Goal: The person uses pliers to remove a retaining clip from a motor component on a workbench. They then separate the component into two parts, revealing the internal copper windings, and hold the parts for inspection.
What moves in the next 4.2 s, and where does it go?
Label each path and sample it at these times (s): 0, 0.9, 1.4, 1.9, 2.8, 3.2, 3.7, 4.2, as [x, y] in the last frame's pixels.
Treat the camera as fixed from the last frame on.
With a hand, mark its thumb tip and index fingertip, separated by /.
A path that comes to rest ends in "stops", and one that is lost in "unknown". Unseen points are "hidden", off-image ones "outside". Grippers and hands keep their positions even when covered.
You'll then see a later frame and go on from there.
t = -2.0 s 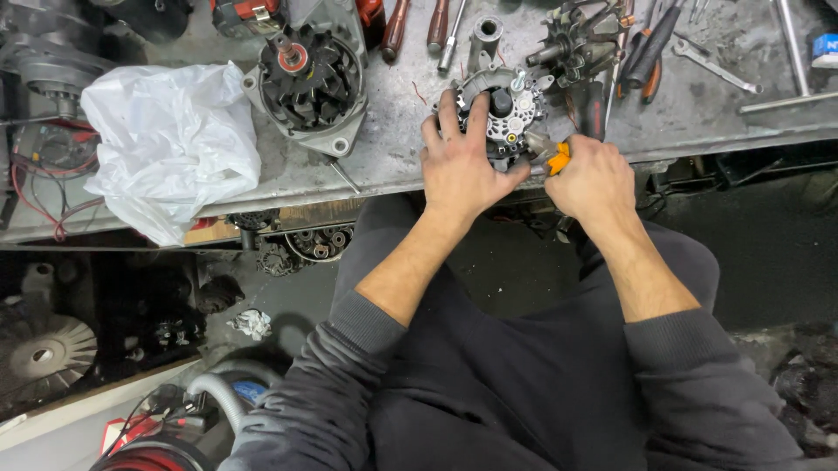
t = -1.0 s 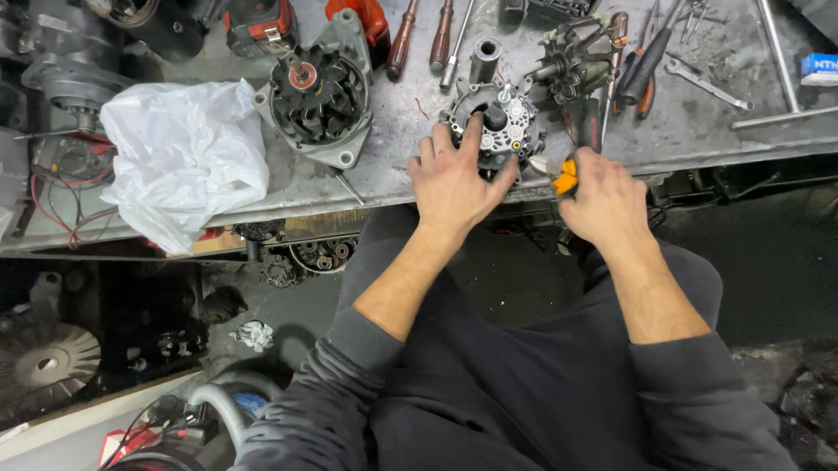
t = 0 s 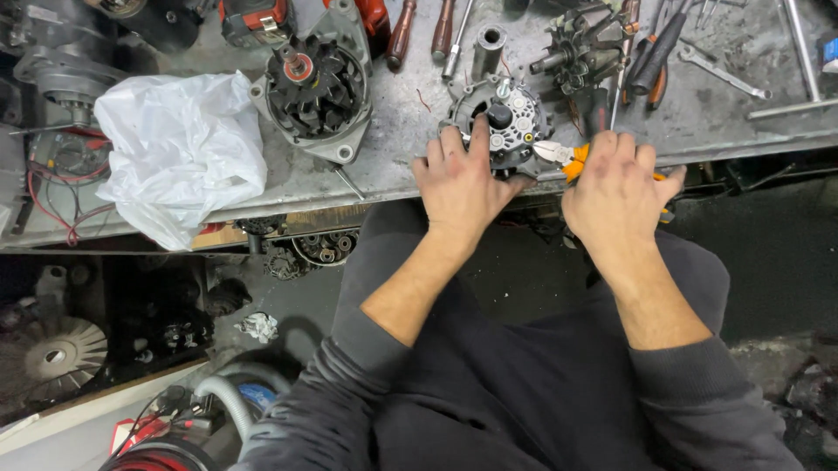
orange-handled cutting pliers: [576, 162] [571, 165] [570, 168] [567, 166] [599, 161] [577, 169] [567, 164] [566, 162]
left hand: [525, 188]/[480, 115] [526, 184]/[479, 116] [526, 186]/[480, 118] [526, 185]/[479, 116] [509, 193]/[492, 127] [520, 168]/[482, 132] stops
right hand: [587, 184]/[603, 149] [584, 187]/[598, 153] [576, 196]/[595, 157] [565, 190]/[588, 160] [600, 181]/[619, 152] [580, 190]/[593, 141] [576, 184]/[583, 141] [577, 175]/[585, 153]

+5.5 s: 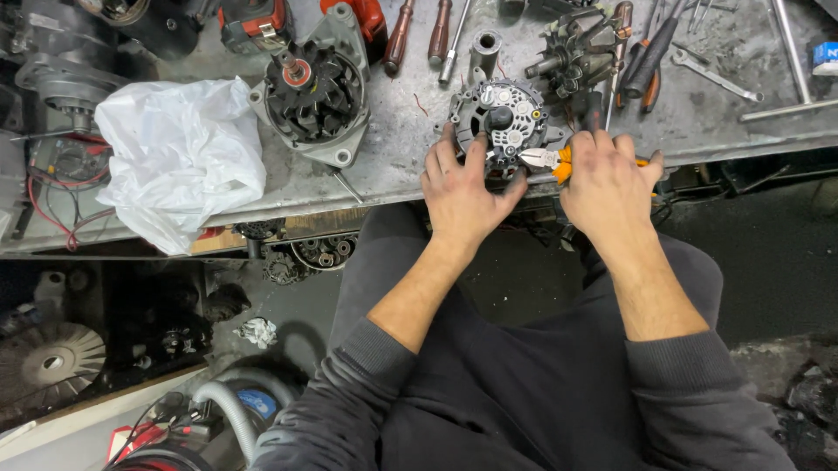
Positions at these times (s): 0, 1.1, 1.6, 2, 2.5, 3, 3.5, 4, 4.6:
orange-handled cutting pliers: [562, 165] [609, 143] [603, 133] [612, 140] [608, 143] [629, 150] [644, 186] stops
alternator end housing with rectifier: [500, 124] [500, 124] [510, 121] [511, 121] [509, 133] [507, 134] [497, 157] [531, 148] [518, 164]
stator ring with copper windings: hidden hidden hidden hidden hidden hidden [504, 197] [519, 202] [509, 224]
left hand: [520, 178]/[481, 134] [522, 176]/[482, 132] [519, 173]/[489, 131] [512, 162]/[492, 134] [510, 184]/[492, 139] [507, 189]/[438, 117] [467, 219]/[436, 140] [458, 173]/[481, 149] [449, 209]/[480, 173]
right hand: [580, 183]/[581, 150] [592, 157]/[615, 140] [592, 161]/[622, 116] [587, 162]/[622, 127] [577, 166]/[623, 118] [560, 138]/[570, 136] [567, 144]/[535, 134] [608, 184]/[563, 151] [606, 192]/[557, 152]

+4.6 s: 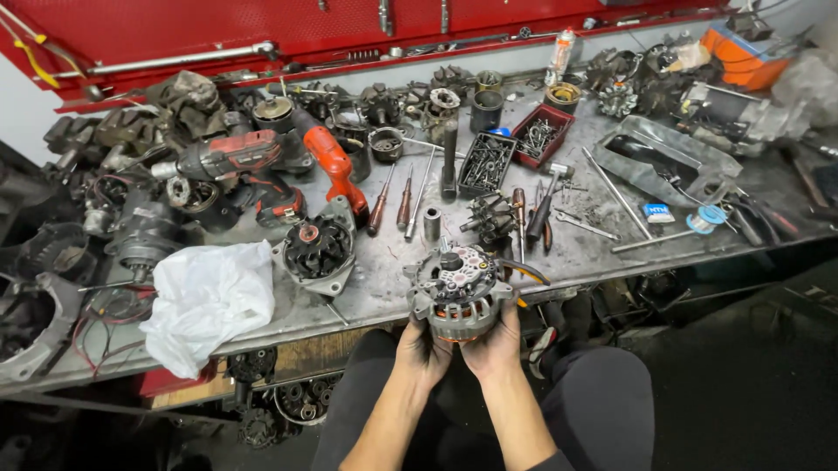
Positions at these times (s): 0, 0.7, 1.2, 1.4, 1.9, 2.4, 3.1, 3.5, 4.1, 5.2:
alternator end housing with rectifier: [457, 283] [467, 286] [465, 288] [460, 284] [459, 286] [442, 270] [401, 282] [406, 273] [403, 255] [403, 255]
stator ring with copper windings: [460, 326] [470, 329] [469, 333] [463, 335] [470, 333] [462, 320] [497, 299] [501, 300] [460, 317] [465, 316]
left hand: [414, 316]/[435, 294] [428, 311]/[447, 295] [423, 314]/[446, 294] [407, 301]/[450, 292] [444, 318]/[419, 289] [409, 294]/[413, 267] [417, 292]/[363, 284] [420, 301]/[360, 280] [454, 261]/[459, 248] [454, 263]/[457, 258]
right hand: [516, 292]/[482, 274] [526, 299]/[495, 278] [530, 299]/[491, 275] [526, 305]/[482, 279] [513, 298]/[484, 281] [502, 297]/[481, 280] [554, 295]/[527, 276] [558, 299]/[528, 273] [526, 292]/[485, 304] [530, 293]/[486, 300]

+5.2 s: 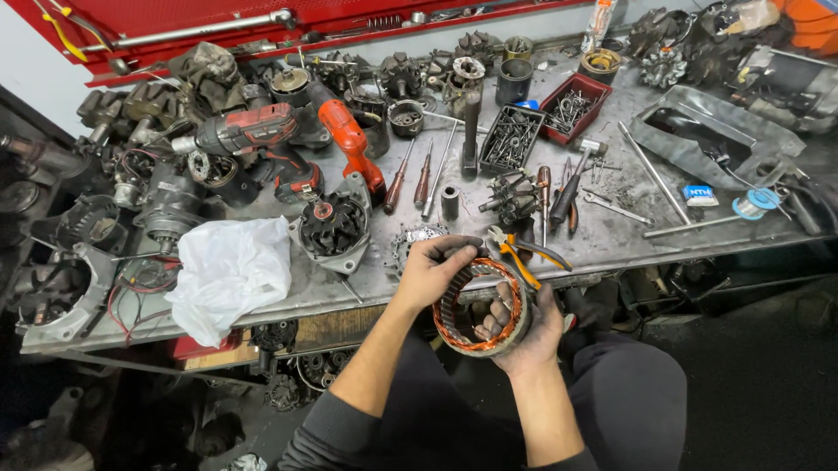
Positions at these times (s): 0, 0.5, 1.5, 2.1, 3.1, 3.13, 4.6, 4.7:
stator ring with copper windings: [482, 307] [486, 302] [478, 314] [477, 317] [505, 291] [505, 291] [520, 288] [521, 288]
left hand: [472, 251]/[476, 245] [468, 250]/[473, 251] [468, 270]/[475, 251] [469, 263]/[469, 255] [479, 275]/[477, 267] [478, 277]/[479, 268] [497, 282]/[494, 273] [495, 291]/[496, 275]
right hand: [554, 286]/[505, 291] [541, 277]/[521, 292] [534, 276]/[507, 299] [532, 281]/[500, 296] [517, 299]/[513, 282] [516, 299]/[514, 282] [523, 291]/[533, 271] [529, 289]/[535, 268]

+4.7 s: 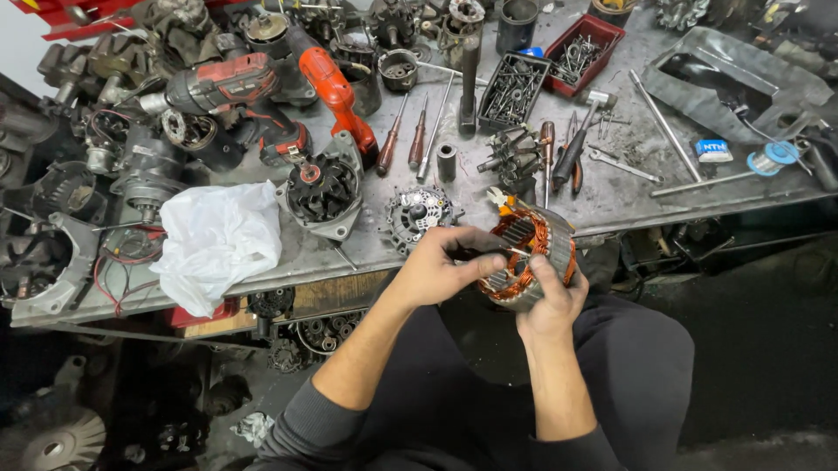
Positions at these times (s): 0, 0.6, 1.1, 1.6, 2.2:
left hand: [500, 262]/[501, 244] [501, 257]/[504, 259] [485, 258]/[493, 243] [499, 297]/[497, 252] [494, 296]/[493, 286]
right hand: [537, 259]/[543, 235] [516, 269]/[535, 237] [532, 266]/[535, 235] [539, 266]/[535, 254] [550, 260]/[543, 253]

